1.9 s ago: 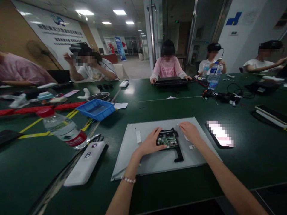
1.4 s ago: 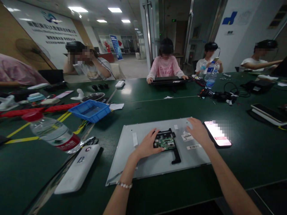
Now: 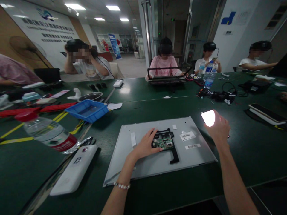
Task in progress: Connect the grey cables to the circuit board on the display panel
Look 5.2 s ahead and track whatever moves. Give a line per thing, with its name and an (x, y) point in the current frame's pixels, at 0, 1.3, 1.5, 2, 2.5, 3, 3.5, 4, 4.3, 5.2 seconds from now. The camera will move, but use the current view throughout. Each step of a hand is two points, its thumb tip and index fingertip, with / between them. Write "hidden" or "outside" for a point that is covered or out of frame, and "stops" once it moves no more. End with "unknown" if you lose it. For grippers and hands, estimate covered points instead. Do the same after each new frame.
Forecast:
smartphone with lit screen: (212, 122) (215, 133) stops
small white tape piece: (174, 127) (174, 128) (172, 130) (164, 130) stops
small white tape piece: (184, 133) hidden hidden hidden (184, 134) (183, 134) (175, 143) (174, 142) (174, 142) (176, 141)
left hand: (162, 150)/(158, 129) (161, 152)/(156, 128) (162, 152)/(156, 129) (161, 152)/(156, 129) (161, 152)/(156, 129) (161, 152)/(156, 129) (168, 151)/(171, 138) (172, 151)/(176, 145) (172, 152)/(176, 146) (136, 147)/(138, 147)
right hand: (207, 123)/(216, 111) (179, 131)/(175, 131) (176, 129)/(173, 129) (167, 133)/(166, 134) (184, 134)/(183, 130) (184, 135)/(182, 134) (177, 143)/(176, 142) (176, 143)/(174, 144) (176, 144)/(175, 143) (180, 139)/(177, 139)

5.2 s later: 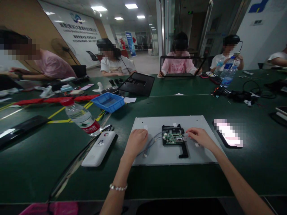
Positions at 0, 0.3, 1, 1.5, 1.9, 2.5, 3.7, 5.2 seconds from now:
small white tape piece: (175, 125) (175, 125) (175, 125) (175, 125) (175, 125) (175, 125) (190, 123) (193, 123)
small white tape piece: (186, 136) (186, 136) (186, 136) (186, 136) (185, 136) (195, 133) stops
long white tape strip: (146, 128) (148, 132) (155, 143) (153, 143) (152, 138) (144, 133) (143, 134) (146, 139)
left hand: (148, 136)/(150, 136) (153, 143)/(156, 143) (154, 145)/(153, 138) (157, 144)/(153, 139) (154, 147)/(157, 144) (149, 141)/(151, 140) (147, 141)/(149, 140) (172, 145)/(169, 123)
right hand: (189, 133)/(186, 133) (189, 134)/(186, 134) (190, 134)/(186, 133) (190, 134)/(186, 133) (187, 141)/(183, 135) (193, 128)/(191, 122) (195, 124)/(191, 121) (190, 122)/(188, 121)

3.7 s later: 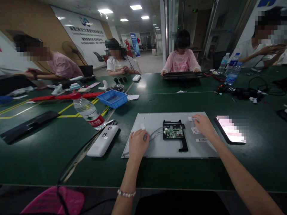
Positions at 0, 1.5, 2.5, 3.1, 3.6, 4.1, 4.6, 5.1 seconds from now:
small white tape piece: (191, 118) (193, 118) (170, 120) stops
small white tape piece: (195, 128) (195, 128) (195, 128) (195, 127) (196, 126) (196, 127) (186, 132) (186, 132)
left hand: (147, 134)/(149, 133) (171, 139)/(169, 118) (171, 139)/(169, 118) (171, 139)/(169, 117) (173, 141)/(175, 120) (178, 140)/(183, 132) (178, 139)/(185, 132) (179, 140)/(187, 132)
right hand: (196, 119)/(191, 117) (190, 118)/(188, 117) (170, 122)/(169, 123) (173, 120)/(170, 119) (197, 128)/(194, 124) (198, 128)/(195, 126) (188, 132)/(186, 132) (187, 132)/(187, 132)

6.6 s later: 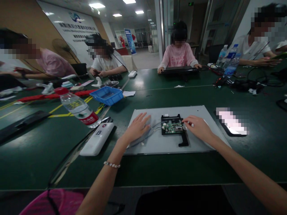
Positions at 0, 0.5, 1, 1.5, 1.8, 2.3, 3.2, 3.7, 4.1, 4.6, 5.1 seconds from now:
long white tape strip: hidden (145, 125) (143, 128) (138, 135) (140, 136) (139, 130) (137, 133) (135, 135) (134, 135) (146, 131) (150, 135)
left hand: (150, 125)/(151, 116) (146, 126)/(149, 121) (143, 126)/(145, 123) (138, 126)/(136, 124) (139, 127)/(138, 128) (140, 131)/(138, 125) (137, 136)/(140, 133) (135, 136)/(138, 133) (133, 136)/(135, 133) (142, 132)/(142, 129) (146, 131)/(146, 126)
right hand: (186, 123)/(182, 123) (187, 122)/(182, 122) (187, 121)/(182, 120) (185, 122)/(180, 121) (184, 123)/(180, 122) (184, 124)/(180, 123) (183, 129)/(178, 127) (227, 123)/(226, 124) (255, 133)/(245, 122) (174, 134)/(170, 127) (160, 138)/(153, 135)

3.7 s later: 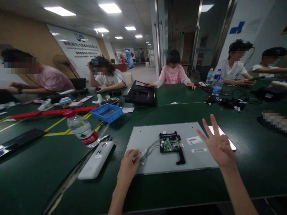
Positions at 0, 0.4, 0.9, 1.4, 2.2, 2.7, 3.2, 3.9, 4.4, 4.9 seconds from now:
long white tape strip: (140, 155) (139, 155) (151, 152) (155, 156) (153, 155) (152, 154) (150, 152) (151, 153) (150, 151) (149, 151)
left hand: (138, 156)/(141, 152) (136, 156)/(138, 152) (145, 152)/(146, 149) (149, 151)/(149, 145) (145, 149)/(147, 145) (146, 149)/(147, 144) (144, 148)/(145, 141) (149, 152)/(150, 149) stops
right hand: (216, 145)/(215, 145) (234, 155)/(227, 145) (175, 153)/(170, 146) (162, 157)/(156, 154) (163, 157)/(158, 156) (162, 160)/(154, 155) (162, 160)/(155, 156) unknown

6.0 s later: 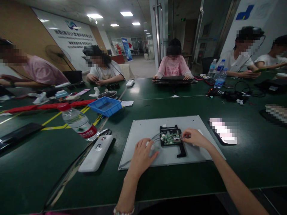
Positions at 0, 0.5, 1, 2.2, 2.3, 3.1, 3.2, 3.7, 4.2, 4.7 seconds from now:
small white tape piece: (182, 138) (191, 132) hidden (190, 133) stops
long white tape strip: (146, 142) (142, 138) stops
left hand: (156, 151)/(155, 143) (146, 145)/(149, 143) (147, 145)/(149, 143) (146, 144)/(148, 140) (147, 144)/(149, 140) (146, 144)/(149, 141) (145, 144)/(149, 142) outside/(160, 205) (174, 178)/(183, 172) (170, 136)/(164, 120)
right hand: (184, 140)/(183, 138) (192, 134)/(191, 132) (173, 127)/(170, 124) (191, 132)/(189, 130) (192, 133)/(190, 132) (193, 133)/(192, 131) (193, 133)/(191, 131) (194, 131)/(192, 131) (194, 130)/(192, 129) (193, 134)/(192, 133)

